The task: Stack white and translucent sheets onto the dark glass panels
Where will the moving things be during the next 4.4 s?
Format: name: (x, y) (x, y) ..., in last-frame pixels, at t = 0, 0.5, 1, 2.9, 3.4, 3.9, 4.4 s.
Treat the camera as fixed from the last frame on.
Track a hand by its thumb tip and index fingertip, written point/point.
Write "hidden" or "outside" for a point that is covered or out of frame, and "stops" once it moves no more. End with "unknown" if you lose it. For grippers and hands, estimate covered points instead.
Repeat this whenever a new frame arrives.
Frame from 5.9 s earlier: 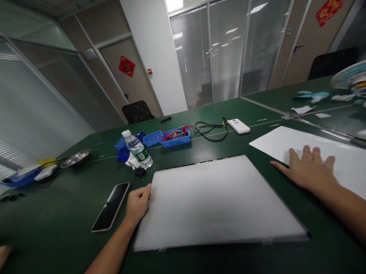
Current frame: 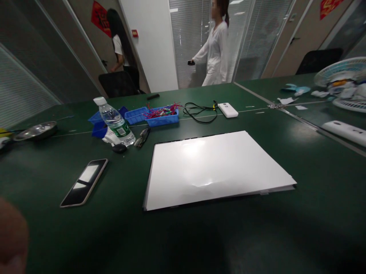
glossy white sheet: (212, 167) (212, 167) (211, 168) (295, 232) (345, 207) outside (353, 160)
dark glass panel: hidden hidden hidden hidden (313, 218) (338, 200) (327, 185)

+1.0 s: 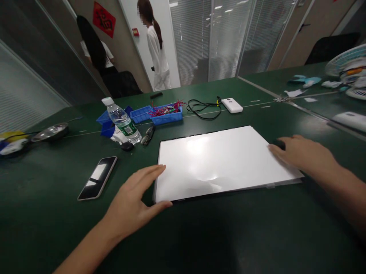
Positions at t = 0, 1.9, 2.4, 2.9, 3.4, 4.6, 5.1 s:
glossy white sheet: (217, 161) (294, 210) (357, 196) outside outside (305, 127) (324, 134)
dark glass panel: hidden hidden (326, 211) (354, 193) (342, 177) (211, 174) (219, 179)
left hand: (131, 205)/(126, 170) (147, 231)/(158, 223) (196, 183)/(196, 181) (221, 162)/(226, 159) (224, 161)/(237, 159) (126, 227)/(140, 215) (109, 227)/(117, 203)

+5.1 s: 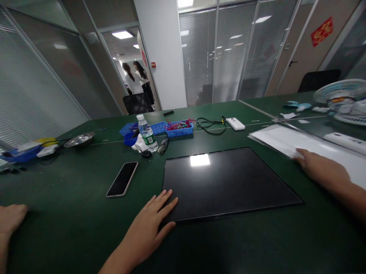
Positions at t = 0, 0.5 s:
glossy white sheet: (306, 149) (267, 140)
dark glass panel: (223, 183) (215, 181)
left hand: (131, 221)/(139, 199) (126, 218)/(117, 193)
right hand: (256, 156)/(260, 152) (247, 157)/(245, 145)

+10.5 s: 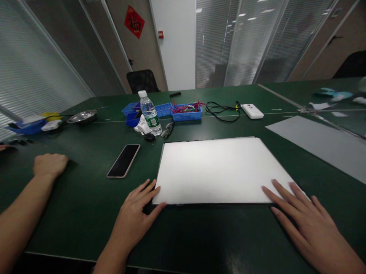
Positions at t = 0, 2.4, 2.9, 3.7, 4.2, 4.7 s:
translucent frosted sheet: (323, 143) hidden hidden (243, 175) (246, 173) (234, 171)

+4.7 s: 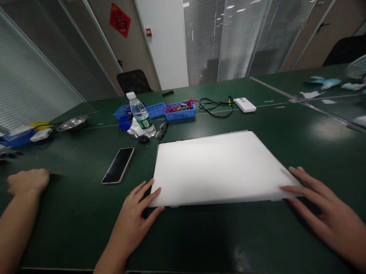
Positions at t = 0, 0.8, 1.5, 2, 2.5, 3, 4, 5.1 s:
left hand: (121, 206)/(122, 190) (120, 205)/(120, 189) (121, 206)/(119, 187) (121, 206)/(119, 187) (119, 205)/(116, 185) (119, 204)/(117, 186) (119, 204)/(117, 185) (119, 204)/(115, 184)
right hand: (255, 204)/(243, 193) (249, 201)/(241, 179) (251, 202)/(241, 180) (249, 201)/(240, 180) (249, 200)/(246, 176) (248, 199)/(243, 178) (248, 200)/(244, 177) (272, 184)/(266, 172)

